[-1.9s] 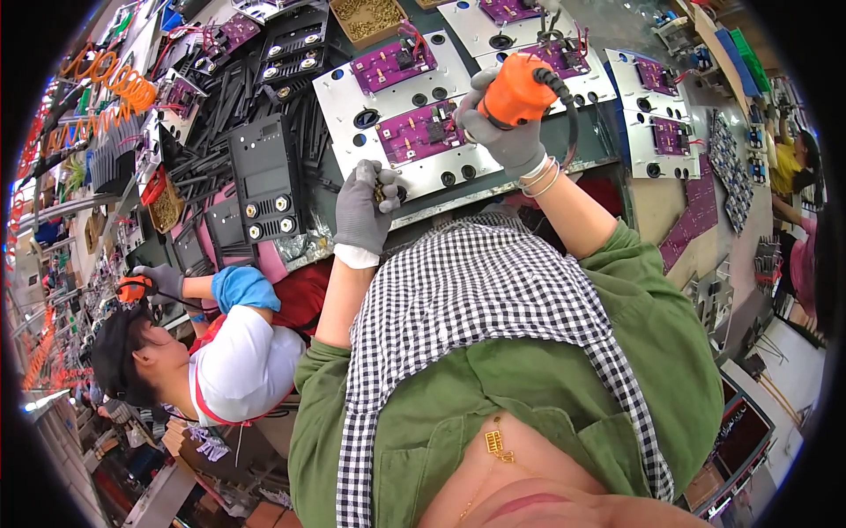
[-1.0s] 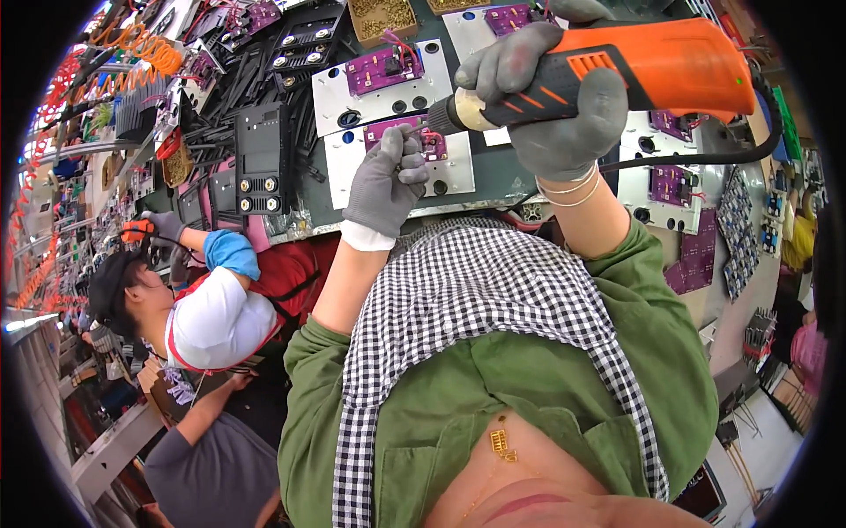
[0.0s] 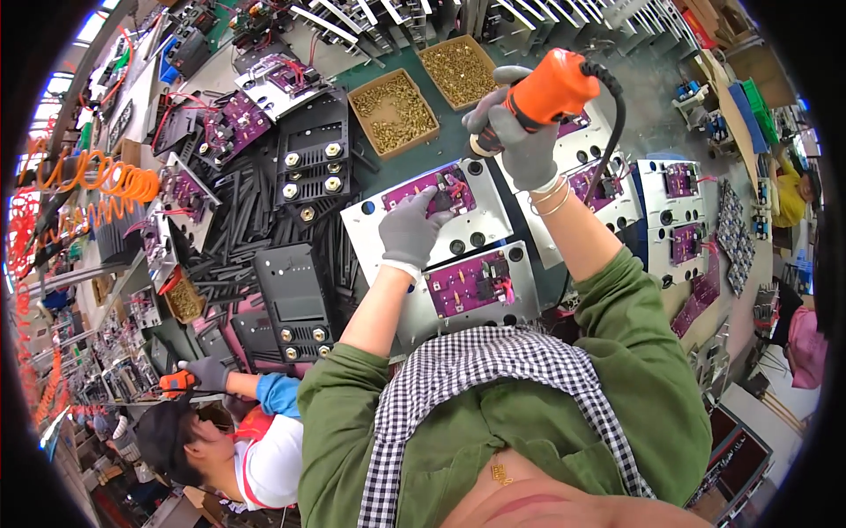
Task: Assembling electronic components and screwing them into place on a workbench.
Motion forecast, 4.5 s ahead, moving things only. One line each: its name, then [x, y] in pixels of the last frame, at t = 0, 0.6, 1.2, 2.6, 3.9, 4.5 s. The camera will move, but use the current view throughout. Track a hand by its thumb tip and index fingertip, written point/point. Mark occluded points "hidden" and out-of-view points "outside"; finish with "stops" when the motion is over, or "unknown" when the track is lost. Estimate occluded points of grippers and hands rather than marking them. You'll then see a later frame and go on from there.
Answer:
orange and black electric screwdriver: [535, 100] [505, 117] [488, 104] [432, 141] [414, 137] [436, 168]
left hand: [450, 217]/[431, 190] [451, 218]/[439, 193] [363, 219]/[376, 209] [339, 216]/[361, 212] [353, 226]/[376, 228] [345, 234]/[379, 238]
right hand: [490, 109]/[497, 75] [460, 138]/[468, 102] [420, 131]/[422, 76] [379, 160]/[375, 123] [361, 166]/[361, 146] [398, 187]/[377, 167]

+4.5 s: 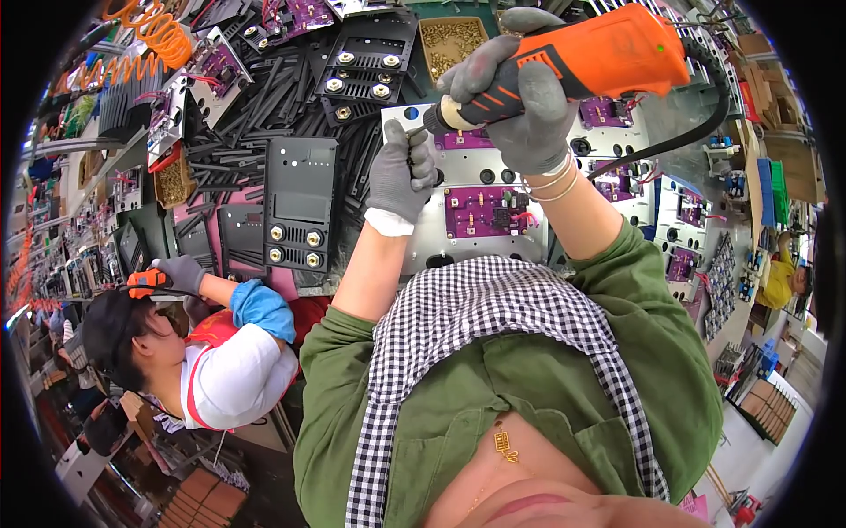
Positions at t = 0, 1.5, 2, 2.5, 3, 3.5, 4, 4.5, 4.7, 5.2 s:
orange and black electric screwdriver: [558, 71] [508, 105] [675, 184] [621, 124] [582, 110] [731, 283] [708, 353] stops
left hand: [387, 121]/[420, 135] [387, 155]/[401, 161] [426, 148]/[446, 155] [427, 164]/[438, 156] [437, 174]/[443, 167] [561, 168]/[559, 191] [688, 177]/[673, 194] [657, 128]/[642, 144] [654, 128]/[641, 146] [660, 135]/[647, 152]
right hand: [520, 71]/[496, 50] [449, 113]/[461, 70] [583, 125]/[588, 83] [551, 111]/[564, 88] [516, 109]/[533, 85] [675, 232]/[706, 199] [724, 418]/[727, 428] [676, 481]/[670, 494] [675, 465]/[669, 470] [669, 488]/[669, 485]

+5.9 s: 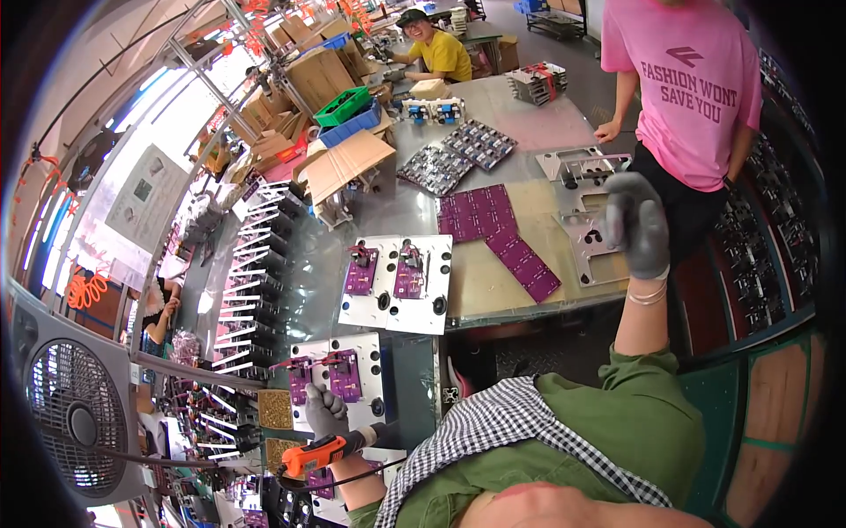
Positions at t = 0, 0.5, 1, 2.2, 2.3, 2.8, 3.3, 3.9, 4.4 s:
orange and black electric screwdriver: [322, 454] [322, 454] [322, 454] [322, 454] [322, 454] [322, 454] [322, 454] [282, 404] [274, 334]
left hand: [304, 385]/[321, 390] [302, 391]/[318, 396] [302, 397]/[317, 401] [309, 414]/[324, 414] [308, 416]/[324, 416] [306, 413]/[322, 416] [313, 409]/[327, 412] [297, 443]/[309, 432] [256, 437]/[260, 432]
right hand: [638, 209]/[601, 195] [595, 308]/[550, 278] [601, 336]/[573, 338] [495, 343]/[467, 342] [500, 332]/[472, 330] [479, 350]/[453, 354] [420, 376]/[391, 371] [340, 419]/[298, 392] [314, 334]/[295, 289]

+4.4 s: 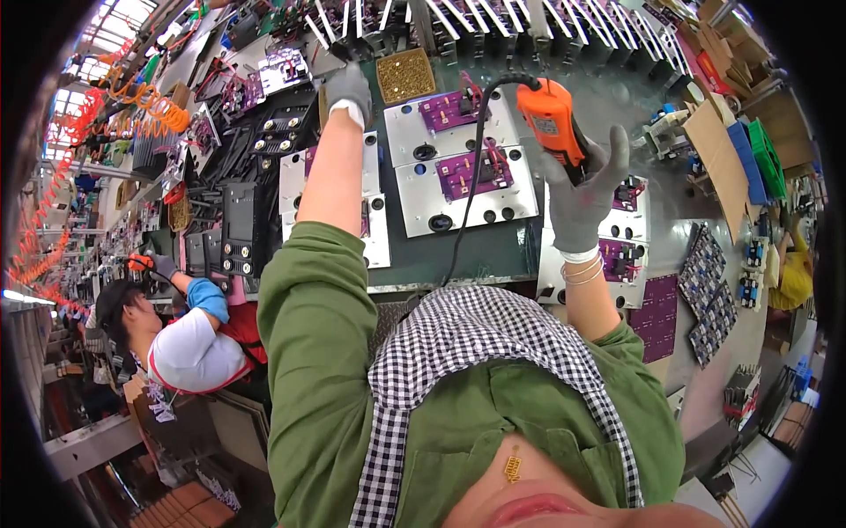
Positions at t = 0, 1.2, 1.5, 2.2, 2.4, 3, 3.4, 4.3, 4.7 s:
orange and black electric screwdriver: [555, 127] [562, 105] [732, 114] [641, 122] [625, 117] [641, 189] [648, 149] [564, 112] [546, 119]
left hand: [356, 67]/[366, 69] [382, 140]/[389, 145] [398, 132]/[407, 131] [124, 379]/[132, 367] [253, 205]/[265, 199] [444, 172]/[463, 188] [447, 168]/[457, 170] [486, 199]/[480, 175] [485, 198]/[480, 175]
right hand: [544, 156]/[611, 130] [533, 118]/[594, 103] [766, 113]/[727, 79] [639, 113]/[619, 99] [626, 113]/[616, 65] [671, 213]/[653, 104] [614, 128]/[633, 89] [525, 115]/[546, 85] [502, 120]/[519, 103]

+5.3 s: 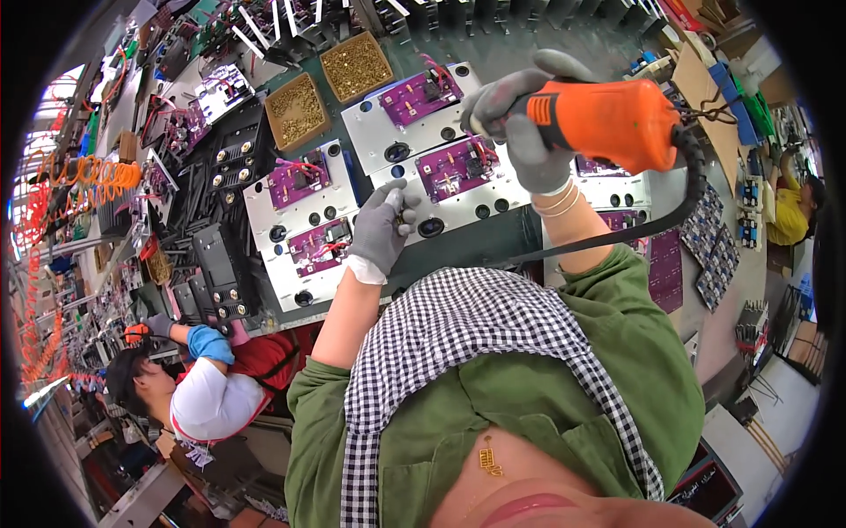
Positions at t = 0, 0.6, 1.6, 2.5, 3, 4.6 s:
orange and black electric screwdriver: [582, 119] [553, 168] [595, 175] [463, 212] [409, 334] [539, 140]
left hand: [394, 191]/[405, 185] [376, 177]/[401, 194] [389, 161]/[407, 171] [389, 253]/[397, 253] [374, 315]/[393, 317] [432, 261]/[427, 250]
right hand: [501, 111]/[537, 50] [533, 184]/[520, 78] [569, 177]/[571, 100] [459, 219]/[418, 150] [400, 356]/[352, 276] [495, 145]/[503, 89]

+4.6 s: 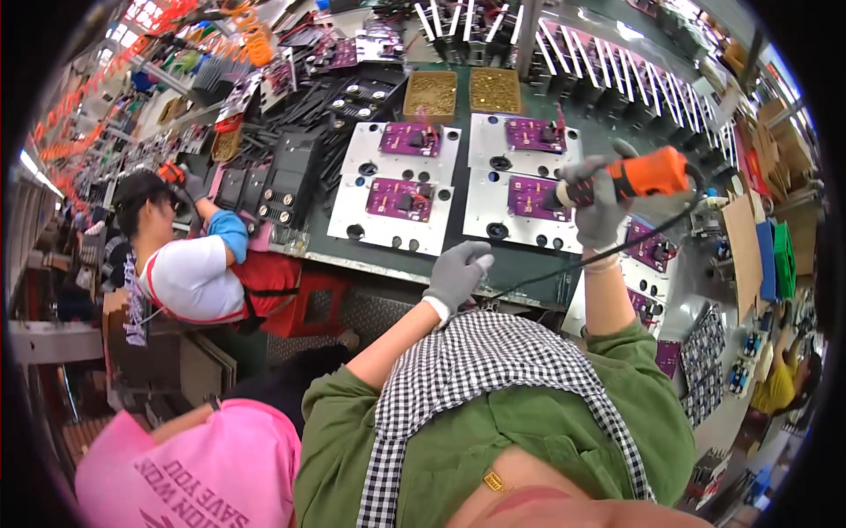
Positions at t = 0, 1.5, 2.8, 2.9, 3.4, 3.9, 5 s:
orange and black electric screwdriver: [621, 182] [563, 137] [613, 170] [608, 167] [593, 177] [561, 181] [543, 159]
left hand: [488, 256]/[485, 248] [508, 220]/[502, 211] [464, 173]/[479, 190] [464, 174]/[478, 192] [487, 200]/[496, 219] [353, 183]/[359, 169] [401, 202]/[408, 204]
right hand: [594, 171]/[612, 141] [531, 143]/[543, 116] [608, 173]/[616, 116] [600, 170]/[614, 115] [556, 176]/[576, 140] [525, 186]/[545, 156] [508, 164]/[532, 131]

